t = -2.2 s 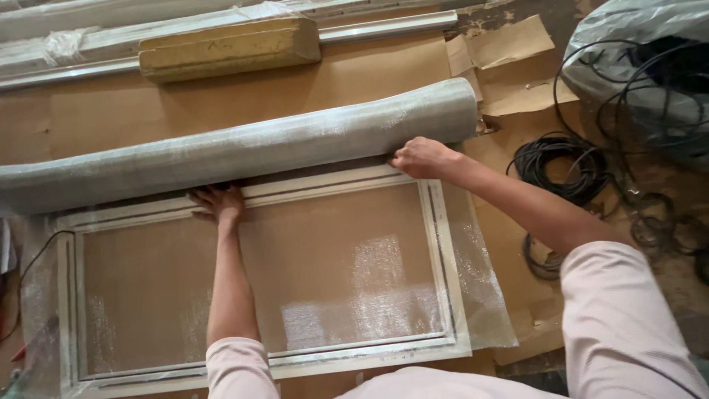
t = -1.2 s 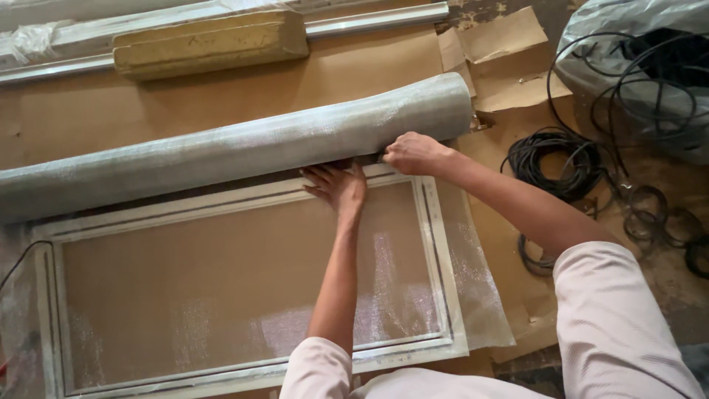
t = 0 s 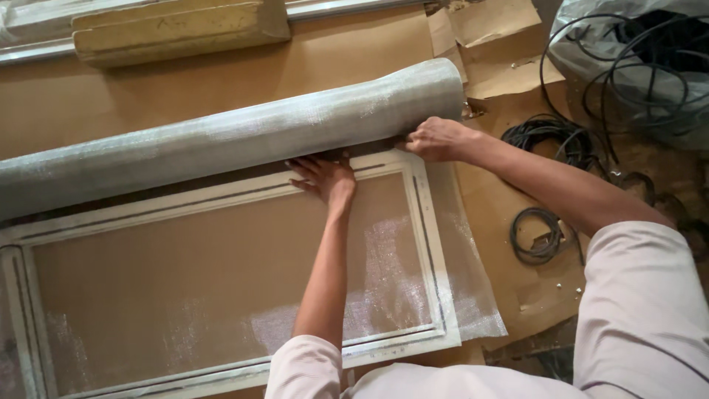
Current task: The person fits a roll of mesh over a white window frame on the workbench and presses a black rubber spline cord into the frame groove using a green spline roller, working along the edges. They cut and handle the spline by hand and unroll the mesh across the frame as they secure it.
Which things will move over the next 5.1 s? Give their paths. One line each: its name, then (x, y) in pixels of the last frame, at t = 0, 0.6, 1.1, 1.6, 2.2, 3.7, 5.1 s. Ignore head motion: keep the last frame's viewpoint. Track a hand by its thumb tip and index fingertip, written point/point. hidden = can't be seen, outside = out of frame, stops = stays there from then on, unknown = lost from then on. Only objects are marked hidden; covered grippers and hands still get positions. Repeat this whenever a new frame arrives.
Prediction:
small cutting blade: (403, 143) (388, 142) (413, 142) (462, 124) (402, 139) (410, 140) (536, 120)
left hand: (346, 146)/(300, 147) (354, 146)/(300, 146) (355, 146)/(300, 145) (355, 150)/(305, 147) (362, 156)/(346, 157) (372, 167)/(354, 152) (390, 179)/(367, 159)
right hand: (407, 149)/(398, 146) (400, 145)/(403, 147) (421, 146)/(407, 141) (472, 133)/(461, 125) (422, 139)/(403, 135) (411, 146)/(410, 142) (541, 130)/(535, 122)

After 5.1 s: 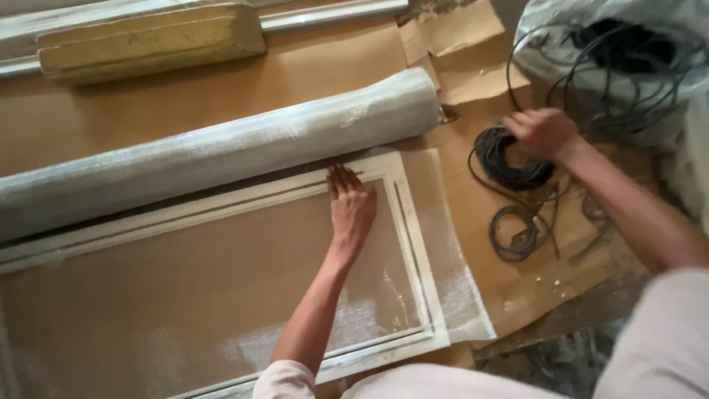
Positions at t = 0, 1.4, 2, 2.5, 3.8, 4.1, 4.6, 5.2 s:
translucent mesh sheet: (222, 288) (226, 345) (209, 358) (179, 362) (85, 381) (31, 380) outside outside
small cutting blade: (504, 124) (559, 205) (562, 307) (320, 397) outside outside outside outside
left hand: (370, 186)/(347, 168) (370, 270)/(378, 258) (354, 374)/(361, 359) outside outside/(40, 379) (10, 375)/(22, 354) (28, 280)/(0, 252) (36, 279)/(12, 256)
right hand: (510, 133)/(504, 126) (532, 217)/(542, 210) (542, 313)/(524, 308) outside outside outside outside outside

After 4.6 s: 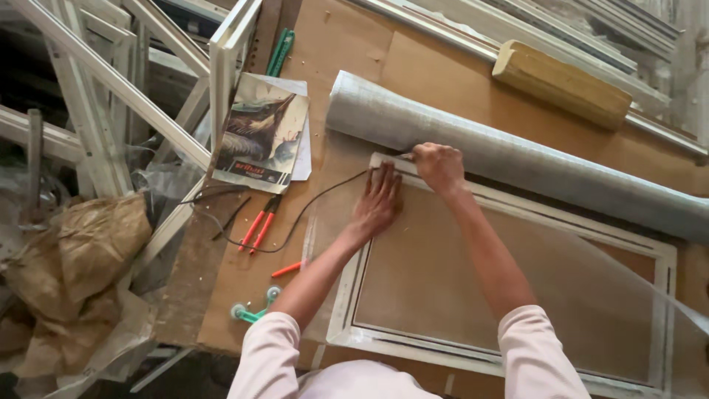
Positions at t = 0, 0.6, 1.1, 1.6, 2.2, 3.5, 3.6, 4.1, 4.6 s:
small cutting blade: (409, 154) (406, 157) (407, 157) (415, 159) (438, 168) (459, 184) (458, 181) (449, 176) (445, 171)
left hand: (400, 202)/(398, 171) (401, 204)/(395, 177) (400, 207)/(394, 177) (399, 206)/(393, 178) (400, 207)/(393, 178) (402, 197)/(412, 177) (402, 198)/(411, 179) stops
right hand: (414, 154)/(415, 155) (413, 156)/(415, 160) (415, 156)/(416, 158) (423, 160)/(426, 164) (443, 168)/(446, 173) (463, 182)/(464, 186) (461, 179)/(463, 184) (449, 173)/(453, 176) (454, 171)/(451, 170)

